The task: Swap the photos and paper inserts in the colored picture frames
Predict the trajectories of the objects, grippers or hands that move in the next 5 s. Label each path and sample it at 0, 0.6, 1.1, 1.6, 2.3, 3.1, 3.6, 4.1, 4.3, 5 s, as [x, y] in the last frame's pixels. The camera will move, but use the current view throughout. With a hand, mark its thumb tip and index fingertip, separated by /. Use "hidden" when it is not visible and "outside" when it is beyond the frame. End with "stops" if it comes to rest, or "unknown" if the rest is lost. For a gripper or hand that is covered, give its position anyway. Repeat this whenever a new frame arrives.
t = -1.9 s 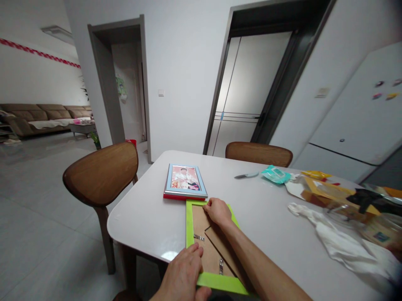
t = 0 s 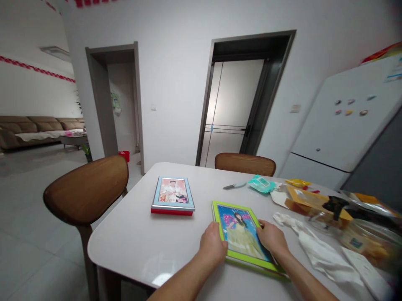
light blue picture frame: [173, 192] [174, 198] [167, 242] [172, 266] [173, 267] [170, 266] [171, 266] [171, 267] [171, 267] [176, 264]
brown backing board with stand: hidden hidden [168, 238] [171, 263] [172, 264] [168, 264] [169, 264] [169, 264] [169, 265] [173, 263]
left hand: [223, 242]/[221, 226] [166, 222]/[168, 211] [161, 233]/[164, 212] [148, 259]/[147, 230] [151, 264]/[149, 236] [149, 268]/[150, 239] [148, 269]/[150, 239] [149, 271]/[150, 239] [150, 270]/[150, 239] [156, 264]/[152, 238]
right hand: [260, 228]/[258, 222] [189, 202]/[188, 203] [178, 285]/[171, 253] unknown

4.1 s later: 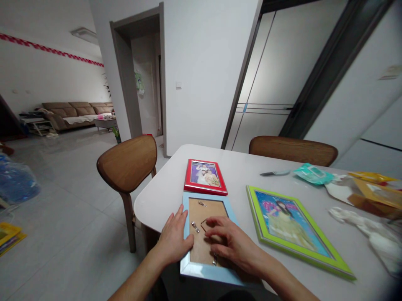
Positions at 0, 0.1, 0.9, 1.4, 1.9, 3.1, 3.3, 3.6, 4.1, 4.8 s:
light blue picture frame: [210, 237] [210, 237] [215, 235] [217, 236] [224, 236] [232, 238] [232, 240] [232, 241] [229, 240] [229, 240]
brown backing board with stand: [210, 234] [210, 235] [215, 235] [170, 220] [169, 221] [163, 221] stops
pink photo with paper insert: hidden hidden hidden [222, 235] [222, 235] [197, 233] [197, 233] [197, 232] [195, 217] [243, 242]
left hand: [190, 236]/[188, 210] [190, 235]/[188, 211] [197, 231]/[190, 210] [161, 209]/[161, 207] [154, 211]/[153, 200] [172, 234]/[171, 209] [175, 241]/[178, 218] [186, 271]/[200, 238] [185, 241]/[195, 223] [208, 264]/[206, 232]
right hand: [212, 245]/[203, 238] [219, 259]/[210, 254] [226, 241]/[216, 229] [232, 226]/[230, 213] [247, 225]/[245, 207] [251, 231]/[249, 220] [251, 230]/[250, 219] [249, 231]/[247, 222] [227, 230]/[220, 224] [251, 221]/[247, 209]

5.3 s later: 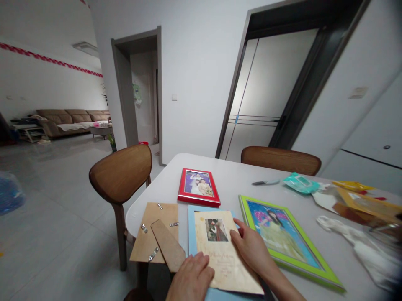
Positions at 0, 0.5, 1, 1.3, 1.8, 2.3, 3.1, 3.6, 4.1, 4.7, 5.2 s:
light blue picture frame: [221, 253] [221, 253] [221, 253] [221, 253] [217, 252] [218, 249] [220, 251] [216, 250] [216, 251] [212, 252] [224, 249]
brown backing board with stand: [157, 233] [157, 233] [164, 231] [210, 251] [219, 250] [219, 246] [221, 247] [216, 248] [215, 248] [211, 249] [225, 247]
left hand: outside/[215, 273] [184, 293]/[188, 251] [151, 257]/[154, 236] [196, 286]/[199, 257] [212, 299]/[212, 271] outside/[208, 284] outside/[205, 280] outside/[204, 283] outside/[205, 281] outside/[203, 282] outside/[222, 275]
right hand: [233, 228]/[229, 219] [223, 232]/[222, 220] [175, 256]/[170, 235] [231, 279]/[220, 258] [241, 278]/[230, 259] outside/[220, 282] [236, 242]/[232, 246] [208, 249]/[198, 244] [207, 249]/[196, 246] [208, 212]/[211, 217] [249, 224]/[243, 223]

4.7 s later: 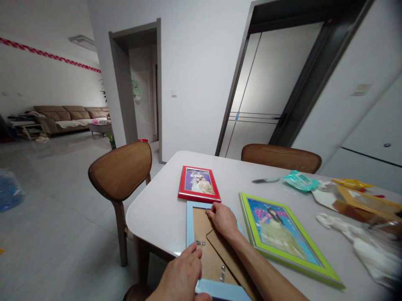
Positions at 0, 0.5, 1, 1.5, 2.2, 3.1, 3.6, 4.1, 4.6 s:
light blue picture frame: [214, 250] [225, 247] [272, 222] [291, 227] [289, 233] stops
red picture frame: [199, 183] [199, 183] [199, 183] [199, 183] [202, 189] [212, 246] [210, 245] [208, 245] [207, 243]
brown backing board with stand: [213, 247] [223, 244] hidden hidden hidden hidden hidden hidden hidden
brown backing board with stand: hidden hidden hidden hidden hidden [220, 250] [210, 245] [209, 243] [209, 242]
pink photo with paper insert: hidden hidden [272, 219] [290, 225] [288, 230] stops
left hand: outside/[204, 279] outside/[223, 273] [274, 241]/[247, 208] [279, 253]/[272, 237] [196, 208]/[197, 201] [190, 240]/[185, 210] [180, 242]/[181, 216] [183, 240]/[182, 214] [183, 236]/[181, 215]
right hand: [209, 210]/[211, 214] [251, 222]/[244, 221] [288, 227]/[286, 215] [313, 227]/[306, 218] [220, 194]/[218, 189] [192, 285]/[183, 263] [191, 276]/[184, 258] [221, 228]/[215, 229] [188, 227]/[187, 232]

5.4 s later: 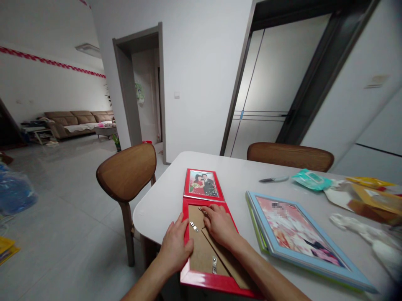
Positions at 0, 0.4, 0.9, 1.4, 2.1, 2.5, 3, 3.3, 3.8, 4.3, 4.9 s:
red picture frame: [214, 245] [213, 243] [216, 247] [223, 247] stops
brown backing board with stand: [212, 242] [212, 241] [216, 247] [192, 239] [158, 227] stops
purple wedding photo with paper insert: hidden hidden hidden [222, 245] [223, 240] [213, 226] [188, 237] [195, 239] [198, 238] [197, 239] [194, 215]
right hand: [206, 216]/[201, 207] [216, 266]/[208, 262] [220, 244]/[211, 229] [228, 227]/[226, 213] [239, 225]/[242, 209] [237, 220]/[240, 204] [243, 233]/[237, 224] [241, 234]/[237, 224] [218, 230]/[217, 218] [214, 232]/[214, 219] [210, 221]/[207, 214]

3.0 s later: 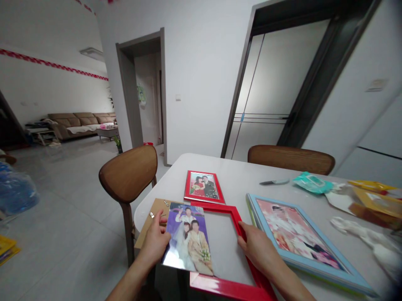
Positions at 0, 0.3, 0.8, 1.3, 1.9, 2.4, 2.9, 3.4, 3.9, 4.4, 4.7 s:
brown backing board with stand: [156, 222] [156, 222] [156, 222] [156, 222] [156, 222] [156, 222] [156, 222] [156, 222] [170, 226] [224, 244] [223, 243]
purple wedding photo with paper insert: [188, 238] [195, 240] [198, 239] [196, 240] [194, 216] [230, 242] [225, 245] [223, 246] [224, 246] hidden hidden
left hand: [169, 234]/[164, 210] [173, 236]/[172, 213] [193, 260]/[196, 232] [205, 278]/[202, 243] [192, 232]/[191, 215] [201, 265]/[197, 234] outside/[207, 252] [177, 275]/[177, 234] [158, 252]/[162, 231] [214, 284]/[214, 257] [222, 299]/[217, 262]
right hand: [242, 235]/[237, 226] [240, 236]/[236, 226] [218, 231]/[217, 220] [214, 233]/[214, 221] [210, 222]/[206, 215] [237, 229]/[229, 215] [233, 225]/[232, 225] [222, 227]/[221, 221] [180, 250]/[178, 229] [242, 271]/[232, 254] [238, 270]/[228, 254]

